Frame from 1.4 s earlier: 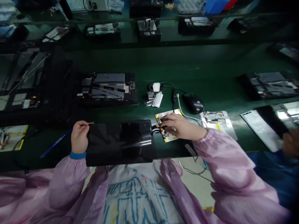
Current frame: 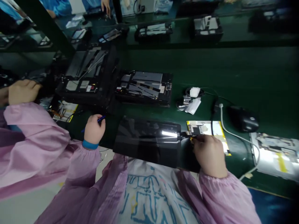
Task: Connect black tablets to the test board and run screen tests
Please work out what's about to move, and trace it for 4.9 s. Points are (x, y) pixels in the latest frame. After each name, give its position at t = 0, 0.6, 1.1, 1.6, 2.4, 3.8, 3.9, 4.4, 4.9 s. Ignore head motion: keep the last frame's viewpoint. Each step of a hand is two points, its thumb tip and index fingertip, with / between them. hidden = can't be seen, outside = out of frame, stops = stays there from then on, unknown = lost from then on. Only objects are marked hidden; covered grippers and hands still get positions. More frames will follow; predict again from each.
black tablet: (148, 141) (146, 140) (151, 150) (149, 137) (152, 133) (150, 134) stops
blue pen: (95, 123) (116, 125) (88, 148) (121, 140) (145, 149) (158, 150) (158, 151) (143, 143) (141, 151)
left hand: (105, 120)/(104, 117) (120, 127)/(118, 125) (109, 142)/(107, 138) (115, 136)/(125, 137) (154, 157)/(157, 156) (169, 152)/(168, 153) (168, 151)/(167, 153) (162, 143)/(154, 143) (160, 159)/(153, 156)
right hand: (195, 139)/(194, 140) (180, 144)/(180, 143) (197, 155)/(197, 155) (180, 147)/(177, 139) (169, 157)/(164, 146) (186, 104)/(185, 103) (185, 104)/(184, 103) (173, 138)/(175, 137) (157, 162)/(158, 159)

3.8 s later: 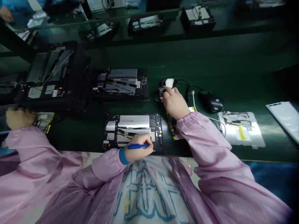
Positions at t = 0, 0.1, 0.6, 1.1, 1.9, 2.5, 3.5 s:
black tablet: (133, 133) (133, 133) (133, 133) (133, 133) (171, 70) (130, 57) (110, 52)
black tablet: (120, 83) (120, 83) (120, 83) (120, 83) (120, 83) (120, 83) (130, 133)
blue pen: (139, 146) (139, 147) (121, 143) (121, 151) (82, 128) (101, 129) hidden
left hand: (151, 146)/(150, 148) (150, 145)/(149, 148) (140, 139)/(134, 141) (140, 155)/(134, 154) (93, 122)/(98, 124) (113, 124)/(114, 125) unknown
right hand: (161, 99)/(161, 97) (161, 99)/(161, 98) (150, 132)/(153, 131) (136, 158)/(140, 155) (200, 64)/(205, 57) (146, 48)/(148, 50) (149, 119)/(154, 106)

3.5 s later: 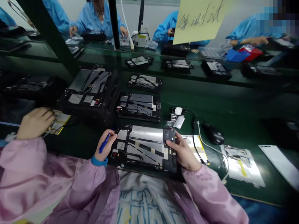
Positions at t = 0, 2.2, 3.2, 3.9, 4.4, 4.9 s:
black tablet: (144, 148) (158, 151) (188, 142) stops
blue pen: hidden (109, 142) (182, 141) (178, 140) stops
yellow-edged test board: (194, 149) (194, 149) (201, 144) (198, 145) stops
right hand: (167, 138)/(170, 126) (181, 151)/(171, 142) (188, 154)/(188, 143) (184, 153)/(185, 144) stops

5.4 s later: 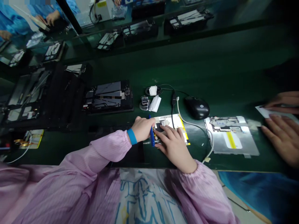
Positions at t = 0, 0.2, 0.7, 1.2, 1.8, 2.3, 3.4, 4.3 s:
black tablet: (117, 146) (117, 146) (117, 146) (117, 146) (117, 146) (117, 146) (117, 146) (95, 156)
blue pen: (152, 131) (152, 132) (157, 149) (164, 146) (156, 141) (156, 140) (149, 145) (81, 142)
yellow-edged test board: (170, 130) (169, 130) (169, 130) (169, 129) (172, 131) (172, 130) (169, 131) (149, 141)
left hand: (152, 130)/(152, 129) (152, 129)/(152, 128) (159, 144)/(160, 145) (167, 144)/(166, 143) (154, 135)/(156, 136) (156, 135)/(157, 134) (153, 138)/(151, 140) (86, 135)/(81, 138)
right hand: (156, 143)/(154, 131) (156, 141)/(154, 130) (169, 141)/(164, 143) (172, 141)/(171, 143) (163, 141)/(159, 136) (161, 142)/(158, 134) (157, 142)/(156, 134) (133, 157)/(131, 145)

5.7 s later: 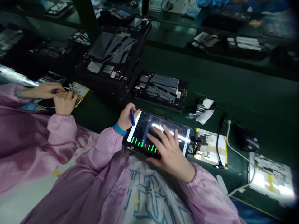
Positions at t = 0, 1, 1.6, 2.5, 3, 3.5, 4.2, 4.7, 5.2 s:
blue pen: (132, 116) (131, 119) (124, 113) (123, 111) (124, 111) (125, 111) (125, 112) (125, 113) hidden
clear protective film: hidden (157, 140) (161, 136) (170, 150) (185, 150) (211, 119) (199, 131) (167, 133) (160, 134)
right hand: (150, 152)/(148, 135) (139, 108)/(140, 109) (152, 123)/(155, 125) (156, 205)/(147, 172) (194, 164)/(189, 150) (257, 85)/(233, 91) (241, 96)/(216, 104) (192, 121)/(187, 117) (165, 147)/(160, 145)

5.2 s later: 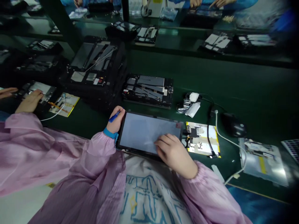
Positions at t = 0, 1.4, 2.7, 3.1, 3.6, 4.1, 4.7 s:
blue pen: hidden (115, 116) (112, 115) (114, 113) (113, 112) (117, 110) (119, 114)
black adapter cable: (208, 134) (208, 134) (211, 128) (215, 130) (226, 120) (227, 118) (219, 117)
right hand: (157, 146)/(152, 144) (177, 156)/(187, 139) (202, 139)/(212, 148) (210, 150)/(215, 153) (201, 141)/(199, 139) (197, 139)/(196, 135) (190, 140)/(190, 137)

